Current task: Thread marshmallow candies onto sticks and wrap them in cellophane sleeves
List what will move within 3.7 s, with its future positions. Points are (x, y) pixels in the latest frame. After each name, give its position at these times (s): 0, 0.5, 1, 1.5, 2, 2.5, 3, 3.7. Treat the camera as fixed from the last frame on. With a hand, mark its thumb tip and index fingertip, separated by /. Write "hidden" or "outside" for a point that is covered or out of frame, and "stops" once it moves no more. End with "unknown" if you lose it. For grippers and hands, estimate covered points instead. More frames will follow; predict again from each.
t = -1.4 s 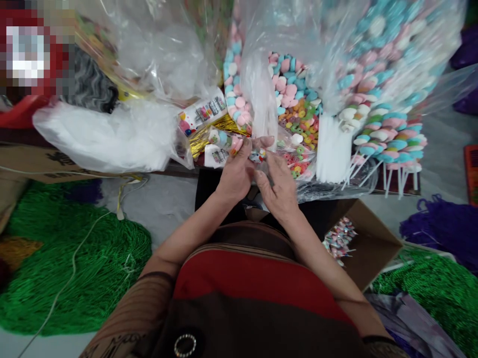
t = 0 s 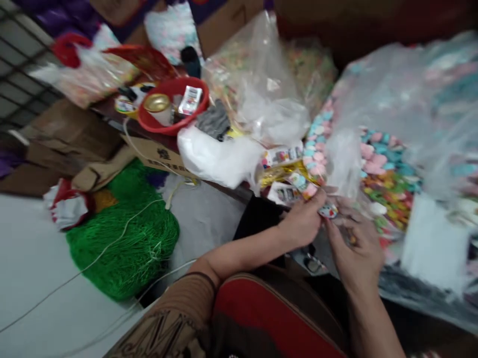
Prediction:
marshmallow skewer in printed cellophane sleeve: (312, 194) (312, 194) (322, 201) (316, 195) (317, 198) (319, 199) (306, 187) (310, 190)
left hand: (330, 186)/(333, 193) (323, 193)/(342, 202) (341, 200)/(351, 209) (334, 197)/(335, 206) (342, 204)/(350, 209) (340, 202)/(346, 209) (324, 187)/(336, 202) (327, 188)/(346, 195)
right hand: (327, 220)/(328, 221) (320, 223)/(324, 222) (317, 225)/(321, 222) (324, 227)/(330, 226) (322, 224)/(332, 221) (330, 224)/(338, 222) (343, 221)/(352, 221) (334, 216)/(326, 212)

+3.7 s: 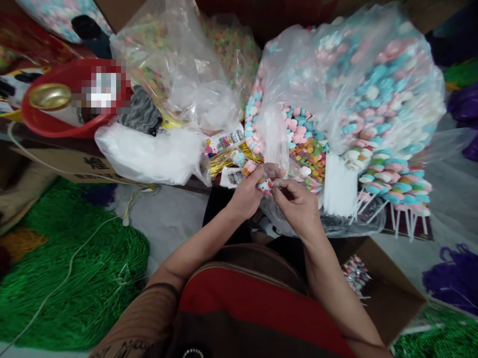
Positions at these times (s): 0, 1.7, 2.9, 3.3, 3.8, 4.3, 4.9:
marshmallow skewer in printed cellophane sleeve: (251, 170) (256, 176) (275, 158) (271, 155) (267, 158) (264, 167) (259, 165)
left hand: (263, 165)/(276, 168) (268, 175)/(274, 180) (274, 176)/(269, 180) (273, 180)/(269, 184) (279, 179)/(270, 185) (263, 158)/(271, 166) (262, 161)/(265, 160)
right hand: (273, 188)/(267, 186) (273, 195)/(269, 184) (280, 186)/(273, 192) (276, 181)/(271, 194) (281, 180)/(277, 175) (290, 179)/(285, 183) (284, 190)/(278, 183)

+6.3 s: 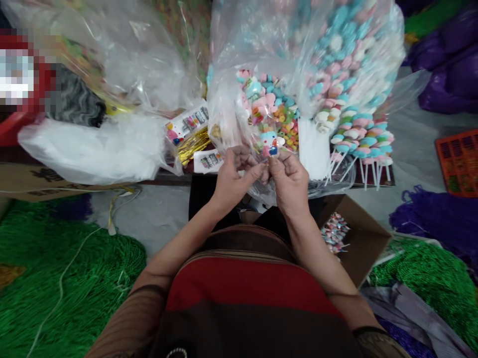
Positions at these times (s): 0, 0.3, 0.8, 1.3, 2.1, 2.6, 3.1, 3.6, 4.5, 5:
marshmallow skewer in printed cellophane sleeve: (262, 117) (248, 123) (235, 144) (236, 149) (241, 161) (243, 163) (240, 172) (247, 178) (237, 169) (239, 170)
left hand: (262, 163)/(250, 153) (255, 158)/(249, 156) (248, 163)/(251, 169) (249, 163)/(249, 166) (232, 134)/(245, 140) (240, 136)/(250, 137) (226, 132)/(231, 128) (242, 141)/(245, 136) (224, 136)/(224, 131) (226, 137)/(226, 134)
right hand: (270, 157)/(267, 161) (266, 164)/(262, 163) (259, 162)/(259, 151) (263, 162)/(255, 157) (261, 175)/(259, 161) (258, 177)/(254, 171) (250, 194)/(247, 175) (247, 193)/(249, 169) (261, 198)/(253, 196) (252, 199)/(248, 192)

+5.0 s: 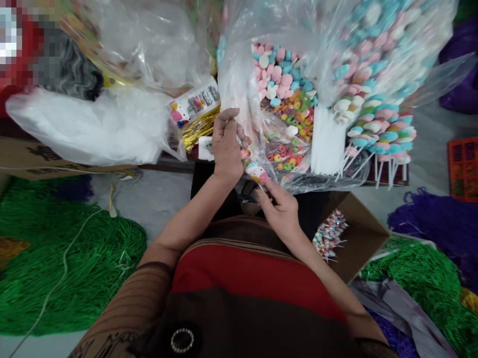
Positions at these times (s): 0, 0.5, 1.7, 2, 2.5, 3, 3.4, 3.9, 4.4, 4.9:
marshmallow skewer in printed cellophane sleeve: (246, 159) (264, 148) (278, 157) (279, 142) (268, 139) (271, 138) (268, 148) (284, 155) (283, 157) (295, 147)
left hand: (234, 121)/(235, 117) (252, 126)/(252, 118) (285, 174)/(278, 178) (287, 168)/(280, 170) (279, 164)/(264, 173) (289, 152)/(287, 157) (281, 156)/(275, 167) (281, 166)/(279, 169) (282, 166)/(273, 175) (284, 165)/(272, 168)
right hand: (258, 191)/(254, 183) (271, 175)/(265, 184) (274, 176)/(271, 184) (276, 173)/(273, 182) (280, 168)/(275, 173) (270, 172)/(265, 184) (277, 174)/(273, 174) (281, 160)/(284, 137) (274, 161)/(273, 148) (301, 126)/(302, 106)

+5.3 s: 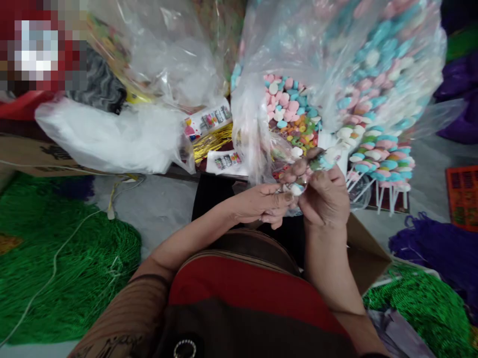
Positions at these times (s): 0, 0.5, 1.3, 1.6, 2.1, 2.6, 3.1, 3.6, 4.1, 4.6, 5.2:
marshmallow skewer in printed cellophane sleeve: (312, 172) (263, 141) (189, 122) (188, 122) (188, 121) (189, 122) (191, 121) (237, 124) (246, 120) (287, 150) (270, 131)
gold twist tie: hidden hidden hidden hidden hidden (234, 129) (235, 113) (236, 149) (243, 149) (264, 167) (257, 153)
left hand: (302, 195)/(290, 207) (255, 167)/(249, 180) (196, 131)/(203, 148) (195, 131)/(203, 148) (195, 131)/(203, 147) (196, 131)/(204, 147) (198, 129)/(205, 146) (233, 146)/(227, 157) (241, 139)/(238, 157) (264, 165)/(254, 187) (259, 151)/(250, 168)
right hand: (317, 172)/(301, 152) (251, 137)/(246, 124) (231, 128)/(230, 132) (235, 132)/(234, 139) (234, 129)/(231, 132) (234, 129)/(234, 137) (234, 113)/(235, 121) (239, 151)/(236, 156) (247, 153)/(246, 159) (264, 175)/(260, 169) (261, 155)/(257, 161)

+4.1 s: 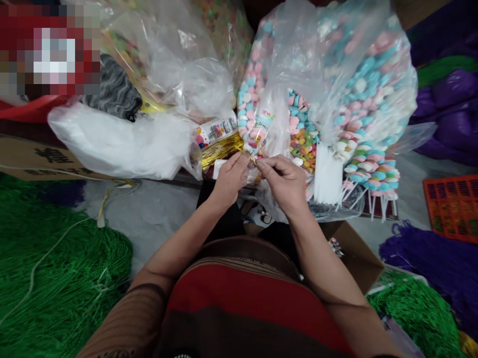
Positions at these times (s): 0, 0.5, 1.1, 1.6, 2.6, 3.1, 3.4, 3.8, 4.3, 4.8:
marshmallow skewer in printed cellophane sleeve: (258, 132) (295, 160) (279, 143) (263, 183) (286, 201) (359, 248) (356, 264) hidden hidden hidden
gold twist tie: (253, 158) (274, 175) (266, 162) hidden hidden hidden hidden hidden hidden hidden
empty printed cellophane sleeve: (218, 168) (218, 168) (218, 168) (218, 168) (218, 168) (218, 168) (218, 168) (218, 168) (254, 168) (292, 167)
left hand: (252, 149)/(248, 166) (273, 173)/(265, 193) (268, 160)/(259, 176) (251, 144)/(284, 162) (288, 211)/(287, 210) (276, 180)/(277, 178) (247, 157)/(242, 156) (242, 152)/(240, 155) (243, 154)/(241, 158) (270, 173)/(268, 171)
right hand: (258, 162)/(256, 167) (276, 182)/(269, 177) (270, 164)/(265, 170) (274, 167)/(272, 174) (279, 204)/(278, 209) (369, 234)/(375, 244) (382, 261)/(392, 270) (390, 243)/(386, 243) (333, 222)/(326, 220) (281, 168)/(279, 173)

